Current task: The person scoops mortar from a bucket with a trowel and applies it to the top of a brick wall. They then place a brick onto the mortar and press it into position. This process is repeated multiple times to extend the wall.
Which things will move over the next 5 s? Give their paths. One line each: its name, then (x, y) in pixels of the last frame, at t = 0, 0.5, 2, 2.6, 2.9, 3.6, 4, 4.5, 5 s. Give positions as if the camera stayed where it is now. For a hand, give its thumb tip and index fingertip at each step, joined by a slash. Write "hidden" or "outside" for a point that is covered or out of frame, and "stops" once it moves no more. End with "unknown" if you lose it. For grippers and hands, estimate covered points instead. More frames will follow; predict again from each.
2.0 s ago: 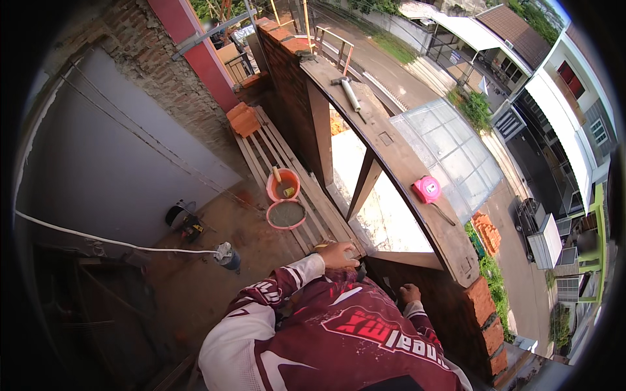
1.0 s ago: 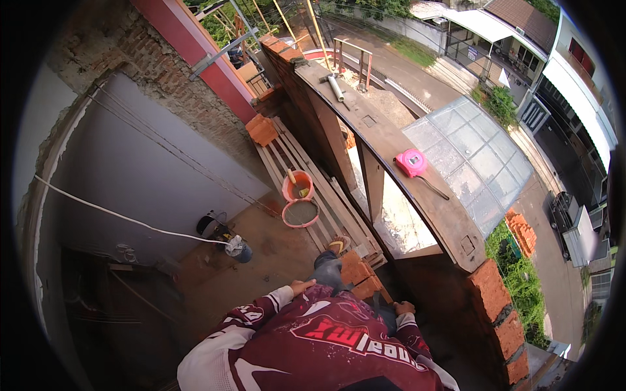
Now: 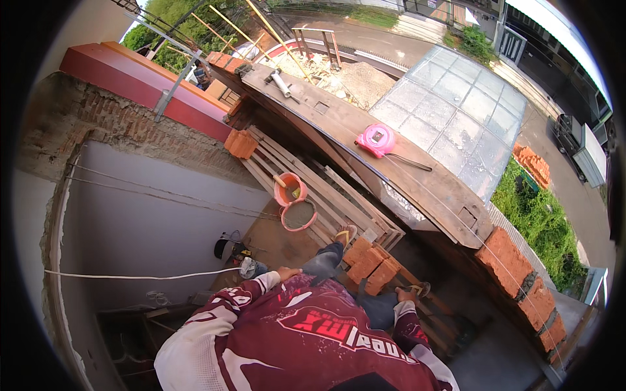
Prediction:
left hand: (302, 270)/(295, 277) (319, 260)/(309, 267) (302, 262)/(312, 278) (316, 251)/(323, 268) (318, 251)/(325, 267) (318, 273)/(326, 267) (273, 293)/(311, 304) (353, 311)/(345, 305) (337, 227)/(334, 229)
right hand: (396, 289)/(415, 288) (404, 295)/(408, 303) (409, 313)/(421, 310) (410, 293)/(417, 293) (408, 289)/(416, 289) (412, 290)/(419, 290) (415, 293)/(422, 293) (426, 294)/(433, 292) (395, 225)/(402, 212)

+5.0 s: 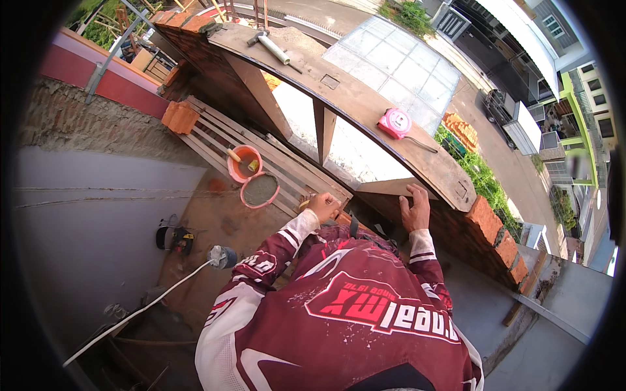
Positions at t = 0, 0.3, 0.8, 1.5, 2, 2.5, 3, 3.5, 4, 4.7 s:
left hand: (339, 203)/(335, 205) (297, 220)/(294, 223) (292, 224)/(289, 227) (272, 200)/(271, 204) (269, 210)/(267, 212) (257, 223)/(256, 227) (255, 228)/(255, 231) (224, 203)/(225, 207) (234, 204)/(234, 207) (266, 207)/(263, 214)
right hand: (403, 198)/(410, 186) (409, 180)/(424, 166) (413, 184)/(427, 172) (414, 185)/(427, 180) (423, 190)/(437, 184) (422, 188)/(439, 181) (424, 189)/(440, 182) (423, 196)/(441, 187) (427, 207)/(448, 193) (442, 206)/(464, 192)

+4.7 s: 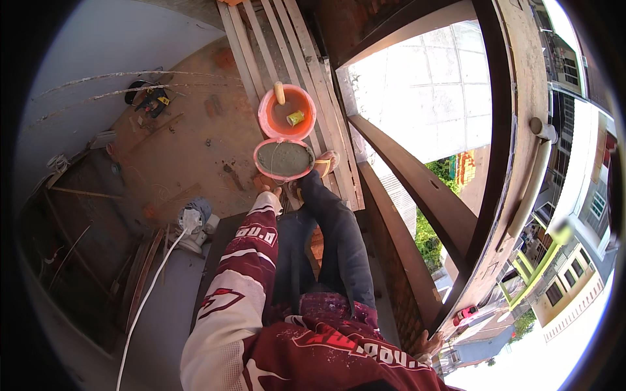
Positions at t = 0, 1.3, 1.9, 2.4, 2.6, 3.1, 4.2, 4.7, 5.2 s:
pink bucket of mortar: (284, 159) (261, 196) (228, 154) (211, 70) (229, 47) (256, 12) (261, 5) stops
wooden-handled trowel: (280, 95) (280, 95) (280, 95) (280, 95) (280, 95) (280, 95) (286, 104) (285, 133) (279, 94)
left hand: (281, 189)/(271, 189) (248, 190)/(249, 193) (202, 152)/(207, 148) (179, 56)/(184, 65) (200, 49)/(201, 40) (250, 7)/(250, 21) (248, 108)/(243, 98) (289, 131)/(279, 138) (271, 113)/(259, 111)
right hand: (424, 332)/(441, 332) (429, 304)/(444, 306) (424, 311)/(439, 315) (420, 308)/(435, 320) (394, 307)/(411, 313) (344, 248)/(358, 243) (277, 108)/(278, 100) (285, 145)/(296, 143) (291, 106)/(303, 89)

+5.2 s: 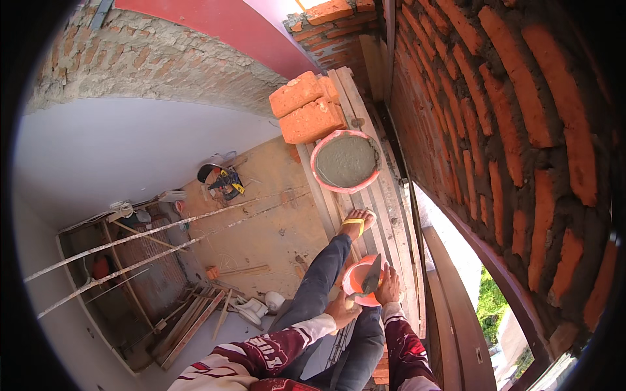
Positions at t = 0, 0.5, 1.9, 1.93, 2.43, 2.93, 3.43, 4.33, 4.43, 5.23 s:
orange bucket of water: (367, 282) (370, 283) (406, 223) (407, 218) (375, 121) (314, 3) outside outside outside outside
wooden-handled trowel: (366, 282) (305, 292) (246, 271) (245, 268) (232, 219) (260, 197) (257, 204) (257, 205) (256, 202) (251, 201)
left hand: (357, 308)/(347, 299) (315, 305)/(305, 299) (256, 294)/(253, 294) (257, 293)/(255, 293) (248, 239)/(246, 243) (274, 206)/(275, 213) (268, 209)/(269, 219) (266, 211)/(267, 222) (265, 210)/(266, 221) (263, 215)/(263, 222)
right hand: (375, 281)/(388, 263) (355, 311)/(361, 309) (401, 240)/(408, 230) (401, 233)/(408, 223) (375, 96)/(380, 101) outside outside outside outside outside

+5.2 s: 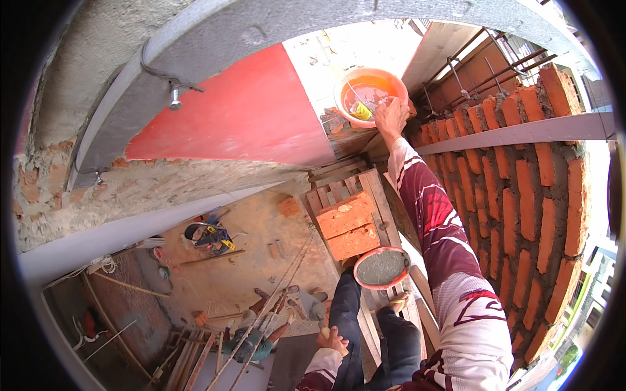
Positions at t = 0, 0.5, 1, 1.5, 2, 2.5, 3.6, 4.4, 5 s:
orange bucket of water: (372, 97) (374, 98) (373, 101) (382, 115) stops
wooden-handled trowel: (317, 314) (309, 314) (313, 319) (359, 290) (413, 266) (419, 288) (393, 283) (394, 281) (405, 279)
left hand: (335, 326)/(332, 328) (330, 331)/(327, 334) (331, 330)/(328, 334) (373, 324)/(361, 316) (384, 290)/(373, 287) (403, 283)/(395, 292) (373, 248)/(370, 257) (355, 331)/(345, 322) (352, 328)/(343, 319)
right hand: (380, 102)/(394, 99) (390, 112)/(398, 105) (391, 108)/(402, 110) (367, 308)/(362, 311) (407, 278)/(417, 271) (411, 305)/(418, 297) (395, 290)/(397, 286) (394, 287)/(395, 286) (408, 289)/(411, 282)

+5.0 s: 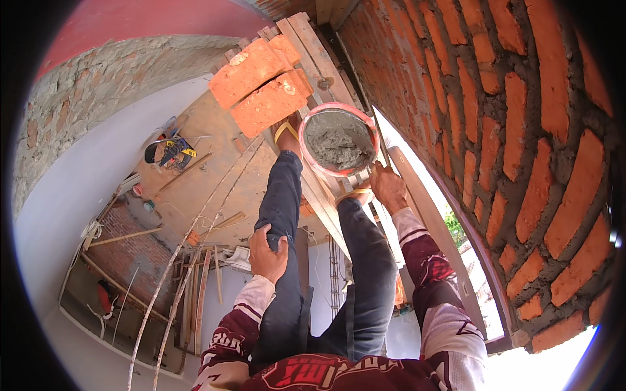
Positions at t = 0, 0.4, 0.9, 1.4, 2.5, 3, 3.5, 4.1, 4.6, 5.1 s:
wooden-handled trowel: (366, 161) (349, 172) (361, 164) (347, 169) hidden hidden (366, 154) (364, 150) (346, 154) (341, 157)
left hand: (283, 238)/(269, 225) (283, 238)/(269, 224) (285, 237)/(270, 224) (284, 237)/(270, 224) (254, 229)/(244, 222) (246, 229)/(241, 225) (297, 233)/(277, 209) (300, 243)/(283, 219) stops
right hand: (371, 176)/(375, 165) (356, 180)/(356, 171) (369, 178)/(373, 169) (350, 176)/(352, 168) unknown

